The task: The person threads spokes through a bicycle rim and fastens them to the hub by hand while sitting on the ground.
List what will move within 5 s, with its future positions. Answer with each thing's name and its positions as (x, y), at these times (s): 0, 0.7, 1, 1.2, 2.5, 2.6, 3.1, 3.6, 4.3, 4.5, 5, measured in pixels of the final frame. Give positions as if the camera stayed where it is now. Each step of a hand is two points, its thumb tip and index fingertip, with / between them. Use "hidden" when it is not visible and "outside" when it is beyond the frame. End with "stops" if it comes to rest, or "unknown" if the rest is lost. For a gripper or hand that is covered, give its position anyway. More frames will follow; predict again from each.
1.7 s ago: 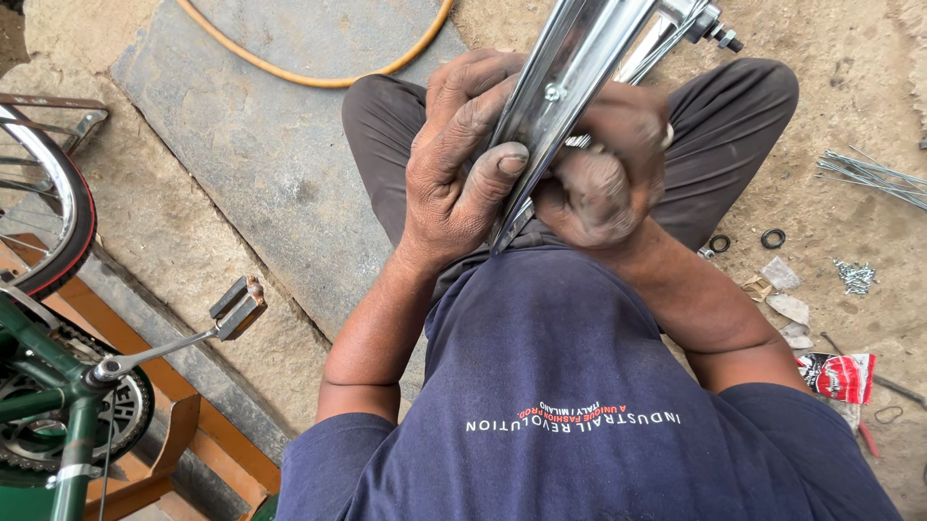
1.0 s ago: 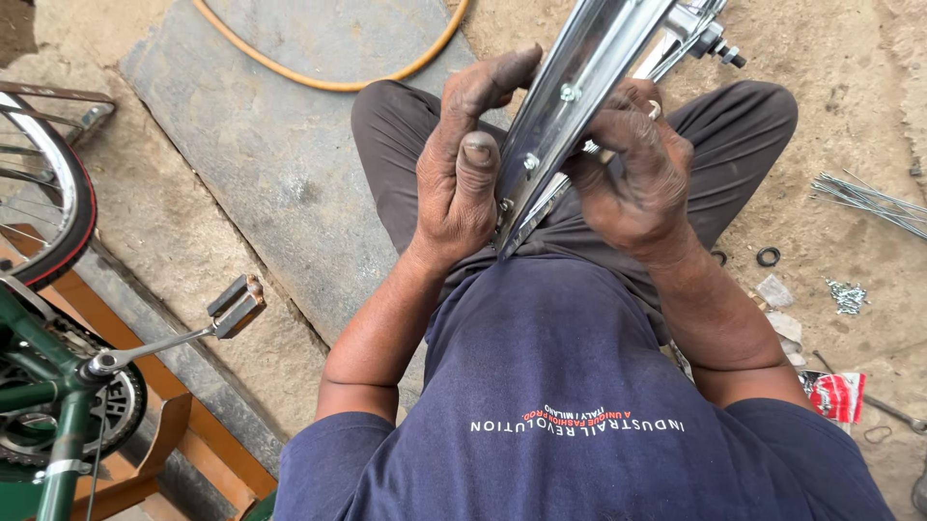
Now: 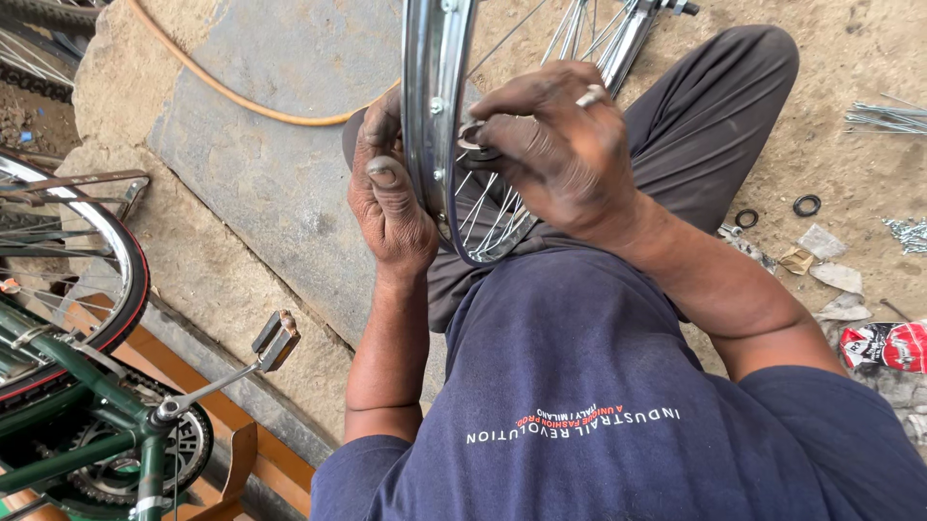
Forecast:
chrome spoked bicycle wheel: (500, 65) (491, 68) (495, 76) (495, 77) (530, 65) (521, 64) (569, 3) (589, 6) (597, 26) (594, 35) (587, 28)
round metal spoke wrench: (472, 137) (452, 148) (468, 116) hidden hidden hidden hidden hidden (439, 168) (414, 178) (444, 187)
left hand: (382, 175)/(400, 102) (401, 97)/(389, 18) (423, 138)/(405, 65) (424, 142)/(409, 71) (461, 46)/outside (457, 44)/outside (451, 169)/(457, 99) (427, 181)/(413, 91) (436, 162)/(401, 57) (458, 125)/(443, 9) (440, 127)/(414, 35)
right hand: (476, 141)/(478, 137) (450, 180)/(474, 161) (456, 111)/(458, 94) (471, 91)/(453, 64) (460, 128)/(483, 120) (469, 160)/(489, 129) (502, 121)/(483, 102) (446, 144)/(428, 115) (446, 154)/(431, 126) (420, 150)/(410, 122) (450, 173)/(446, 148)

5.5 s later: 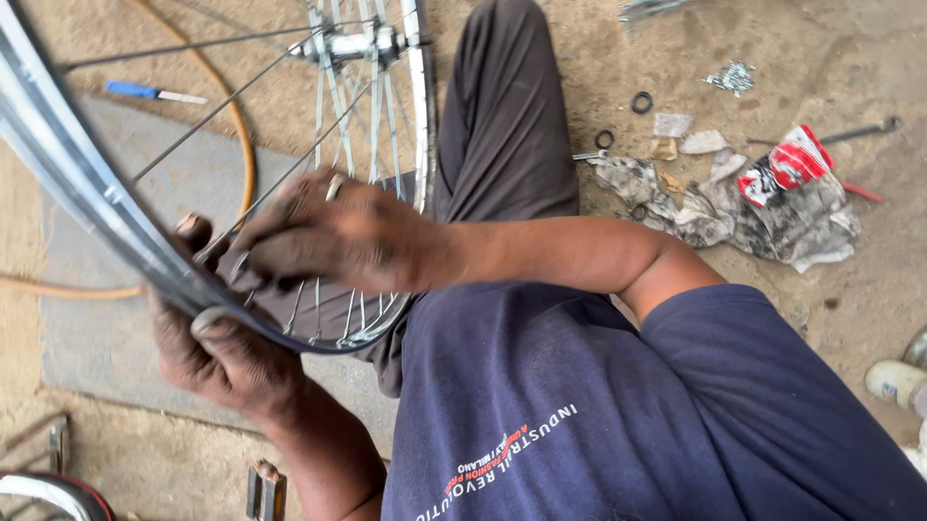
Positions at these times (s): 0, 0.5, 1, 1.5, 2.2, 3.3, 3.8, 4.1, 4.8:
chrome spoked bicycle wheel: (253, 123) (253, 146) (273, 156) (277, 153) (270, 145) (266, 172) (271, 174) (294, 158) (254, 185)
round metal spoke wrench: (243, 272) (270, 280) hidden hidden hidden hidden hidden hidden hidden
left hand: (212, 334)/(164, 250) (235, 311)/(204, 236) (272, 298)/(229, 235) (292, 295)/(252, 232) (260, 287)/(218, 217) (280, 301)/(242, 240) (264, 300)/(230, 237) (234, 259)/(194, 196) (242, 297)/(200, 238)
right hand: (274, 272)/(240, 261) (310, 301)/(272, 280) (344, 284)/(300, 257) (326, 276)/(316, 262) (324, 263)/(286, 243) (328, 302)/(296, 278) (331, 305)/(301, 282) (319, 263)/(296, 248) (273, 243)/(238, 247)

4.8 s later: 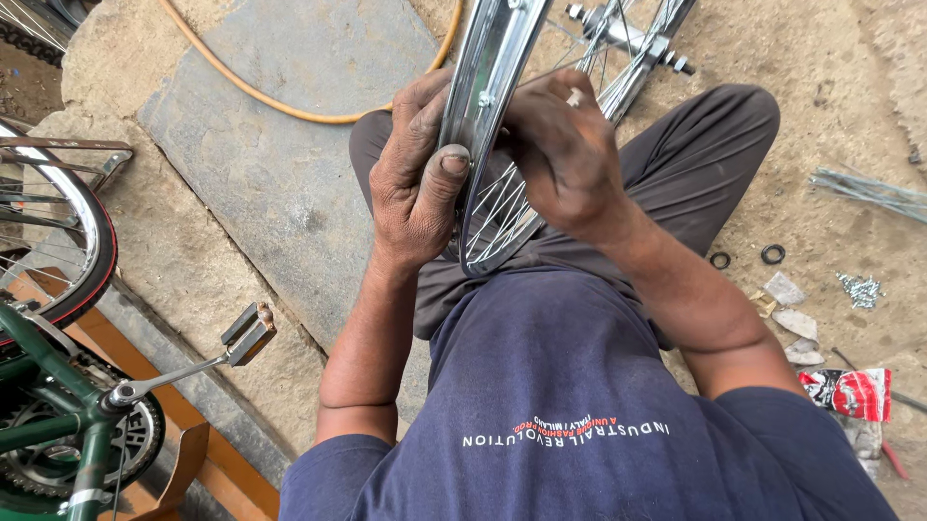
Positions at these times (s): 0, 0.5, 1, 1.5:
left hand: (462, 160)/(461, 90) (474, 165)/(471, 99) (480, 98)/(469, 27) (482, 110)/(481, 43)
right hand: (494, 138)/(485, 118) (464, 147)/(475, 125) (468, 145)/(478, 114) (504, 169)/(532, 138)

